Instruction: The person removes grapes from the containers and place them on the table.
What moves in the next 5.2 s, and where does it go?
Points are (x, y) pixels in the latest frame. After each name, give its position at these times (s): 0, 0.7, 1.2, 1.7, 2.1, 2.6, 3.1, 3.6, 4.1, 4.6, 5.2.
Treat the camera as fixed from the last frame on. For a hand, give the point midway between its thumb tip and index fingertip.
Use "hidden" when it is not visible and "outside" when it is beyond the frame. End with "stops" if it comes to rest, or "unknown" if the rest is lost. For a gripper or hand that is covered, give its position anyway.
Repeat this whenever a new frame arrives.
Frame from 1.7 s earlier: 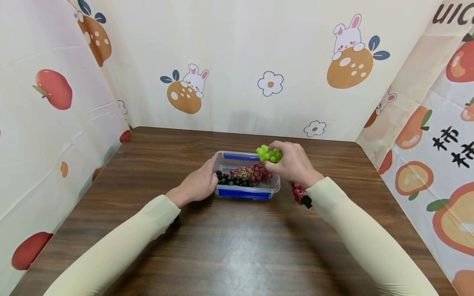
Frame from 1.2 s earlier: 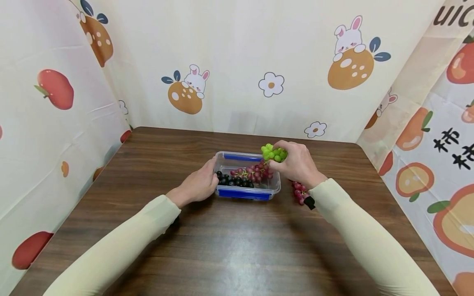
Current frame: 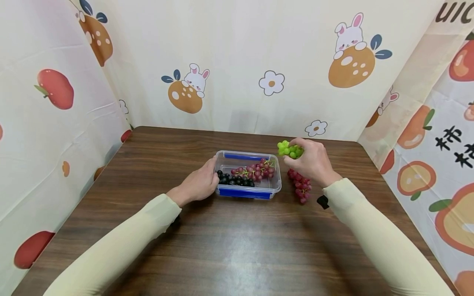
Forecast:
bunch of green grapes: (291, 150) (301, 152) (308, 154) (313, 156) (317, 159) (320, 163) (321, 167) (322, 174) (322, 178) stops
right hand: (288, 152) (299, 154) (306, 156) (311, 158) (315, 161) (318, 164) (320, 169) (320, 176) (322, 178) (322, 176) (320, 170)

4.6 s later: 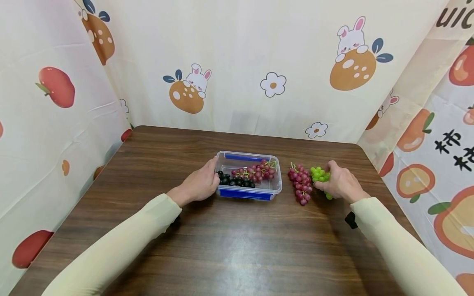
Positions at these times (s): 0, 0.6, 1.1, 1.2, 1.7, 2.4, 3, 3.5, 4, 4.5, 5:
right hand: (322, 177) (320, 172) (314, 166) (312, 165) (303, 163) (288, 164) (279, 165) (271, 166) (265, 168) (258, 170) (256, 172)

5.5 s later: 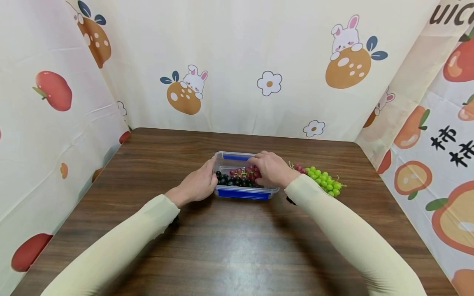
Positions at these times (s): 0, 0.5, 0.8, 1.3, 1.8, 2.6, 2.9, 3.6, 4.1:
long bunch of red grapes: (250, 173) (250, 173) (250, 173) (250, 174) (249, 174) (249, 170) (250, 165) (251, 162) (253, 160)

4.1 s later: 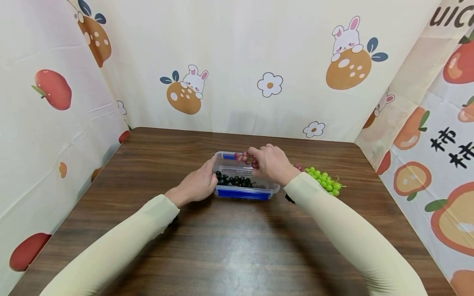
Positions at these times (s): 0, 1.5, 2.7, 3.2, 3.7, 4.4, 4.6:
long bunch of red grapes: (253, 160) (265, 158) (279, 160) (282, 162) (287, 165) (290, 169) (291, 171)
right hand: (252, 164) (265, 160) (280, 165) (284, 167) (288, 169) (291, 172) (293, 174)

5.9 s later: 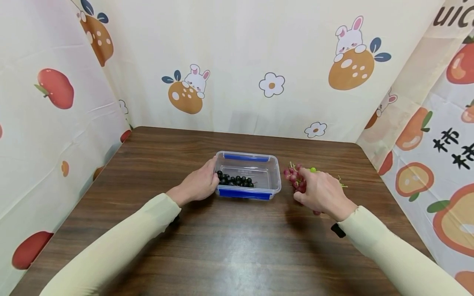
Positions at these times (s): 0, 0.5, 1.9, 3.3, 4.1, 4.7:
long bunch of red grapes: (301, 185) (303, 191) (308, 208) (314, 219) (319, 225) (319, 225)
right hand: (302, 187) (302, 194) (306, 210) (311, 218) (310, 221) (306, 210)

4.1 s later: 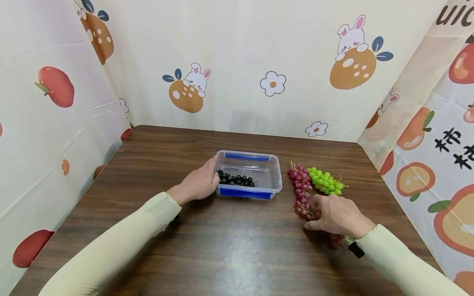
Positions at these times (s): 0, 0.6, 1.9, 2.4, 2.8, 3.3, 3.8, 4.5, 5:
right hand: (310, 220) (307, 209) (287, 187) (282, 185) (276, 180) (268, 176) (262, 173) (256, 173) (250, 174)

